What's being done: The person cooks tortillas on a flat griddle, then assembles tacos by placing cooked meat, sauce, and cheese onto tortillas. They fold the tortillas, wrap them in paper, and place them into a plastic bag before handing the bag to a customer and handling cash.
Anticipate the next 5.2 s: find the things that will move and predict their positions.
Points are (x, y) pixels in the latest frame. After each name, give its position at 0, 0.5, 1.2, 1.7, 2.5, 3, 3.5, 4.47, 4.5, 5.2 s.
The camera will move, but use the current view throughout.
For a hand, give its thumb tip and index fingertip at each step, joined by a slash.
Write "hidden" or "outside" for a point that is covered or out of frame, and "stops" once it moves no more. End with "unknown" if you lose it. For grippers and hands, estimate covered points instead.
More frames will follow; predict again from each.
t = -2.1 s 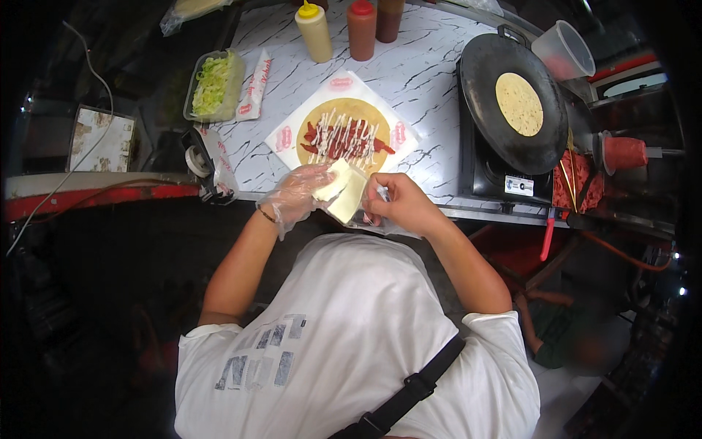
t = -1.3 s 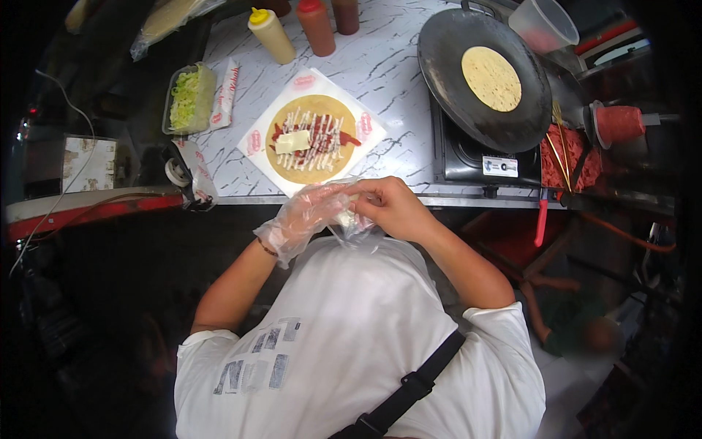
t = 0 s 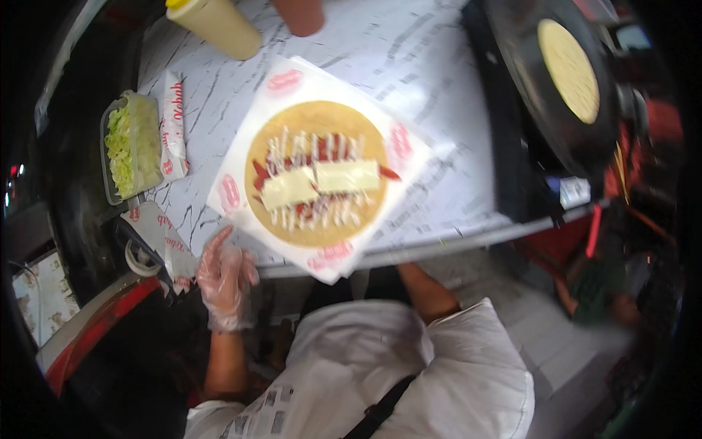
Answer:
large filled tortilla: (316, 173) (316, 173) (318, 174) (324, 161) (323, 180) (334, 208) (319, 204) hidden hidden hidden
printed kebab wrapping paper: (316, 171) (316, 171) (316, 171) (316, 171) (316, 171) (315, 158) (316, 152) (309, 150) (308, 151) (303, 141)
left hand: (233, 253)/(229, 228) (231, 221)/(250, 210) (267, 197)/(267, 183) (289, 196)/(294, 182) (305, 180)/(312, 163) (311, 222)/(319, 203) (298, 237)/(309, 213) (287, 189)/(285, 169) (287, 186)/(284, 165) (273, 195)/(269, 198)
right hand: (391, 226)/(396, 215) (386, 208)/(386, 198) (442, 284)/(432, 278) (339, 84)/(347, 60) (340, 170)/(337, 135) (351, 260)/(341, 249) (334, 245)/(338, 238) (318, 143)/(317, 124) (316, 146)/(315, 123) (314, 166)/(300, 141)

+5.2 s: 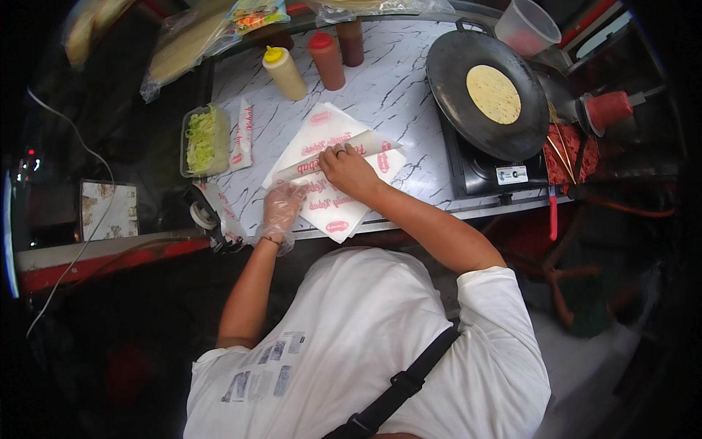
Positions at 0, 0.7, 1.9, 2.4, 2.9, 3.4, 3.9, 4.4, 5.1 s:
printed kebab wrapping paper: (327, 159) (329, 155) (306, 111) (268, 111) (256, 144) (252, 157) (268, 200) (221, 233) (229, 218)
small toasted tortilla: (494, 94) (494, 94) (494, 94) (494, 94) (507, 73) (500, 96) stops
gold metal tongs: (563, 148) (563, 148) (563, 148) (570, 124) (578, 90) (412, 136) (358, 158) stops
left hand: (306, 189)/(301, 193) (301, 173)/(303, 156) (306, 126)/(299, 108) (280, 126)/(269, 113) (291, 150)/(269, 147) (291, 166)/(290, 167) (275, 242)/(289, 232) (230, 269)/(233, 259) (237, 251)/(240, 244)
right hand: (334, 171)/(326, 155) (333, 166)/(318, 155) (529, 189)/(543, 188) (577, 174)/(587, 171) (607, 123)/(607, 101) (448, 182)/(456, 159) (283, 228)/(286, 210) (232, 231)/(237, 230) (237, 244)/(249, 237)

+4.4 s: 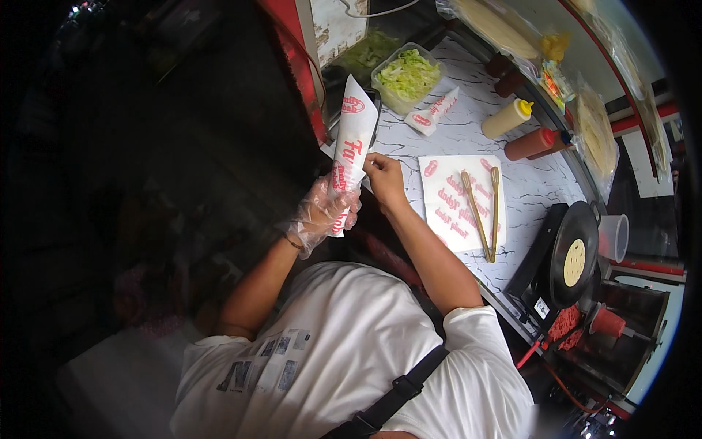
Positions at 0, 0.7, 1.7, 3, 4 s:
printed kebab wrapping paper: (351, 151) (403, 159) (480, 220) (446, 191) (440, 188)
left hand: (357, 194)/(355, 186) (394, 192)/(389, 185) (451, 217)/(468, 194) (417, 248)/(429, 219) (412, 247)/(427, 216)
right hand: (356, 159)/(355, 161) (395, 186)/(401, 189) (452, 216)/(467, 197) (430, 204)/(440, 191) (372, 185)/(374, 184)

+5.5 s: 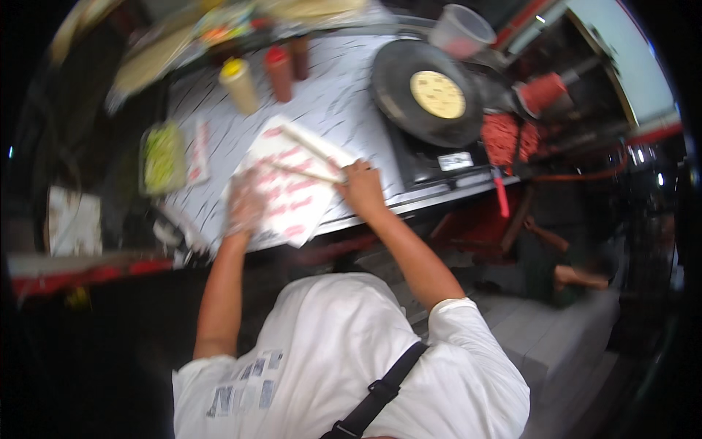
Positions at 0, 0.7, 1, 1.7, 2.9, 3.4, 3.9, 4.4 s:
printed kebab wrapping paper: (237, 192) (220, 141) stops
small toasted tortilla: (437, 94) (438, 94) (371, 81) (273, 174) (278, 176) stops
gold metal tongs: (310, 158) (478, 124) (436, 94) (501, 105) (456, 83) (491, 83) (336, 135) (329, 149)
portion of red meat strips: hidden hidden hidden hidden (434, 63) (471, 62) (294, 153) (282, 180)
left hand: (260, 193)/(258, 171) (260, 168)/(258, 151) (268, 167)/(268, 164) (259, 194)/(251, 173) (216, 198)/(200, 194) (226, 199)/(216, 191) (254, 183)/(248, 158) (265, 183)/(266, 171)
right hand: (339, 187)/(347, 173) (503, 153)/(502, 135) (471, 130)/(471, 115) (513, 149)/(517, 139) (464, 96)/(463, 104) (503, 98)/(500, 99) (369, 126)/(363, 119) (368, 150)/(362, 140)

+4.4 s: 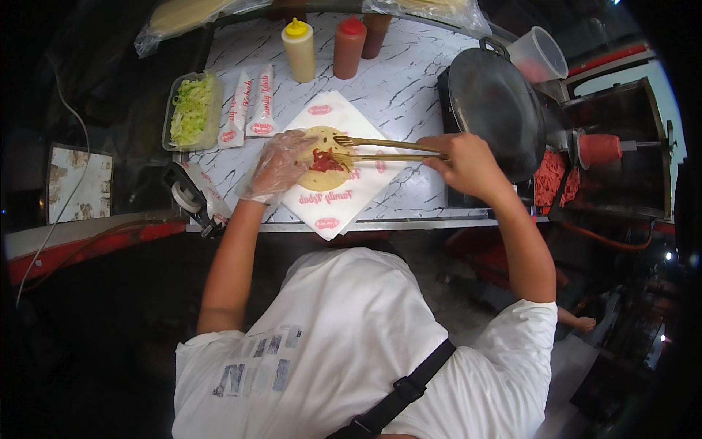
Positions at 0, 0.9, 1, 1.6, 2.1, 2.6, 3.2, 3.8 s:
gold metal tongs: (389, 149) (545, 129) (548, 132) (552, 132) (545, 122) (526, 110) (553, 119) (368, 155)
portion of red meat strips: hidden (531, 109) (531, 109) (536, 101) (526, 94) (504, 81) (536, 91) (309, 172)
left hand: (305, 161)/(309, 148) (257, 122)/(249, 110) (260, 126)/(252, 113) (267, 147)/(259, 131) (271, 154)/(260, 136) (262, 171)/(251, 159) (248, 175)/(235, 165) (294, 163)/(294, 140)
right hand: (429, 161)/(425, 148) (538, 152)/(538, 145) (538, 149)/(538, 144) (542, 147)/(543, 144) (538, 134)/(537, 134) (526, 119)/(523, 126) (559, 143)/(554, 140) (406, 172)/(403, 159)

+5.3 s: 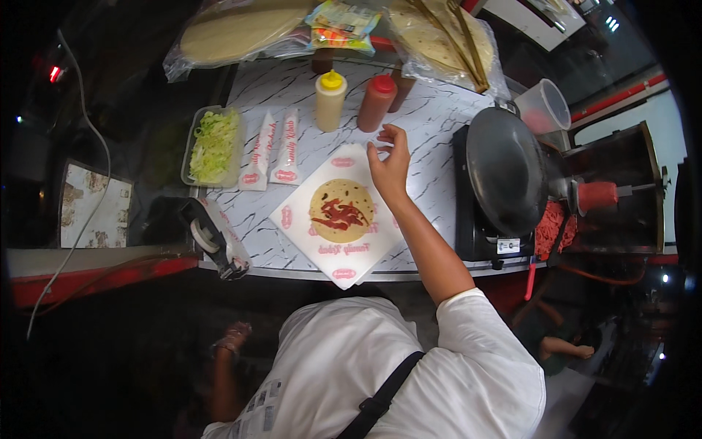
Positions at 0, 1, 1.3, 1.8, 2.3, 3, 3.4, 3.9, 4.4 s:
yellow-capped mayonnaise squeeze bottle: (330, 101) (400, 200) (422, 185) (427, 184) (402, 205) (403, 190) (377, 195) (404, 181) (413, 151)
left hand: (249, 334)/(248, 330) (237, 303)/(238, 303) (241, 311)/(242, 311) (233, 303)/(232, 301) (240, 304)/(239, 303) (246, 310)/(245, 309) (247, 311)/(247, 312) (248, 312)/(248, 313) (246, 303)/(246, 304)
right hand: (363, 149)/(379, 127) (407, 191)/(420, 161) (417, 197)/(434, 168) (419, 203)/(437, 172) (416, 205)/(428, 180) (406, 200)/(423, 170) (385, 198)/(400, 169) (401, 190)/(414, 166) (407, 139)/(414, 124)

